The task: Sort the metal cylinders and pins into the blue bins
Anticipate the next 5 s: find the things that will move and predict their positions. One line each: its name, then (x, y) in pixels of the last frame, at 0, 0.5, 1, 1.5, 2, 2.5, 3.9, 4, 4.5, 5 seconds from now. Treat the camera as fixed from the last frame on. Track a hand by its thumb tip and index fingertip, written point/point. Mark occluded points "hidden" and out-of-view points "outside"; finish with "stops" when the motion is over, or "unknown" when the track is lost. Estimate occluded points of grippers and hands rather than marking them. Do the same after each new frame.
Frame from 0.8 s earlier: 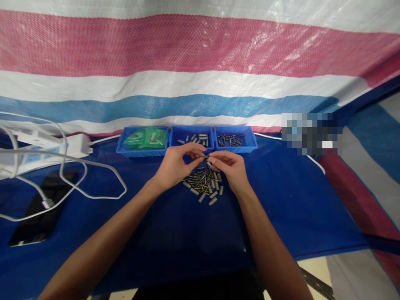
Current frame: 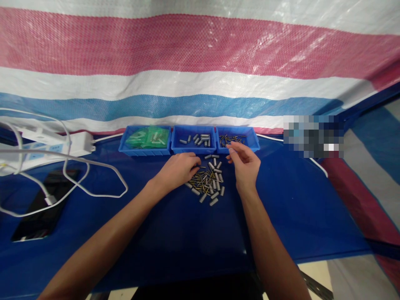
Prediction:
thin metal pin: hidden hidden (208, 163) (211, 155) (208, 156) (208, 156) hidden hidden hidden hidden
left hand: (197, 167)/(200, 168) (199, 166)/(199, 169) (206, 167)/(209, 165) (205, 157)/(212, 155) (202, 151)/(208, 148) (207, 158)/(206, 149) (198, 164)/(204, 168) (200, 163)/(206, 166) (207, 159)/(203, 153) (207, 154)/(202, 151)
right hand: (230, 148)/(232, 144) (228, 150)/(228, 145) (222, 152)/(222, 149) (218, 154)/(216, 151) (217, 154)/(216, 152) (211, 159)/(211, 155) (223, 151)/(224, 147) (222, 152)/(223, 148) (214, 157)/(212, 154) (209, 160)/(210, 156)

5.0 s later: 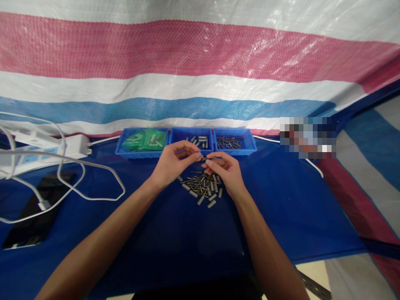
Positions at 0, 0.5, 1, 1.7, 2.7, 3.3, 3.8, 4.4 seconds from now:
left hand: (205, 156)/(199, 152) (205, 157)/(203, 156) (208, 163)/(202, 152) (199, 169)/(204, 166) (202, 162)/(212, 160) (207, 162)/(201, 163) (208, 160)/(203, 158) (209, 158)/(200, 167)
right hand: (206, 162)/(207, 158) (209, 161)/(209, 158) (210, 160)/(210, 157) (228, 149)/(230, 145) (220, 153)/(220, 151) (213, 158)/(212, 155) (211, 159)/(210, 156) (207, 164)/(207, 160)

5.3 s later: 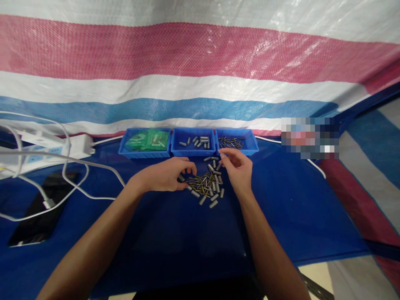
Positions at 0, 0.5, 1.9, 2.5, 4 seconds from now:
silver metal cylinder: (182, 178) (184, 172) (208, 161) (200, 156) hidden
left hand: (186, 184)/(195, 177) (180, 176)/(190, 175) (207, 165)/(207, 161) (203, 153)/(200, 150) (191, 172)/(191, 178)
right hand: (221, 154)/(220, 152) (218, 155)/(218, 154) (209, 163)/(213, 158) (210, 162)/(210, 156) (211, 167)/(207, 162)

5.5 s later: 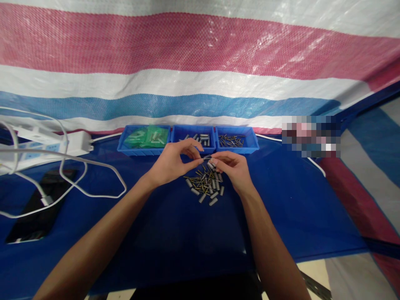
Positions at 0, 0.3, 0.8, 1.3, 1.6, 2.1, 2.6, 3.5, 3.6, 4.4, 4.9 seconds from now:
left hand: (204, 161)/(203, 154) (202, 163)/(203, 154) (200, 163)/(205, 164) (196, 165)/(195, 170) (194, 164)/(195, 169) (200, 160)/(201, 158) (201, 159)/(202, 158) (198, 173)/(201, 173) (197, 174)/(201, 174) (198, 168)/(198, 171) (203, 157)/(199, 164)
right hand: (211, 160)/(211, 158) (211, 162)/(211, 158) (225, 150)/(227, 148) (230, 149)/(227, 147) (227, 150)/(224, 148) (217, 156)/(217, 152) (213, 160)/(213, 151) (230, 148)/(232, 142) (229, 149)/(230, 144) (228, 150)/(228, 146) (218, 154)/(216, 151)

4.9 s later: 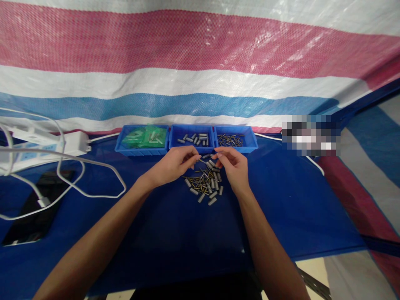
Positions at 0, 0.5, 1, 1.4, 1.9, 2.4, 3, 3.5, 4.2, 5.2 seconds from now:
left hand: (202, 157)/(197, 164) (206, 159)/(202, 158) (205, 161)/(202, 160) (203, 164)/(203, 160) (196, 171)/(198, 173) (198, 168)/(199, 171) (204, 156)/(201, 150) (204, 159)/(201, 152) (203, 160)/(203, 154) (184, 176)/(193, 176)
right hand: (217, 153)/(215, 151) (212, 158)/(211, 155) (209, 159)/(209, 156) (213, 156)/(213, 153) (225, 150)/(226, 145) (224, 150)/(224, 147) (215, 155)/(214, 150) (212, 159)/(210, 154) (208, 161)/(207, 158) (221, 151)/(222, 147)

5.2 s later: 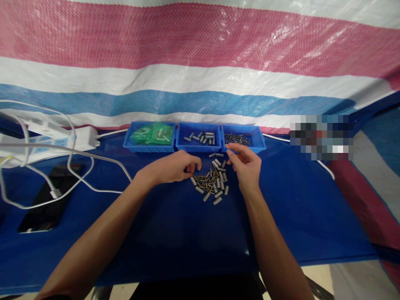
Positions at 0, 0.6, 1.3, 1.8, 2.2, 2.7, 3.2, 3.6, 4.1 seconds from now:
left hand: (190, 173)/(198, 174) (202, 159)/(207, 158) (210, 151)/(205, 147) (211, 154)/(207, 147) (202, 176)/(205, 174) (200, 169)/(204, 173) (209, 160)/(210, 156) (209, 154)/(210, 151) (210, 158)/(210, 148)
right hand: (228, 150)/(229, 145) (223, 153)/(222, 151) (212, 163)/(213, 154) (214, 158)/(214, 155) (229, 149)/(233, 141) (227, 151)/(228, 147) (216, 156)/(217, 154) (214, 160)/(214, 155) (211, 162)/(213, 156)

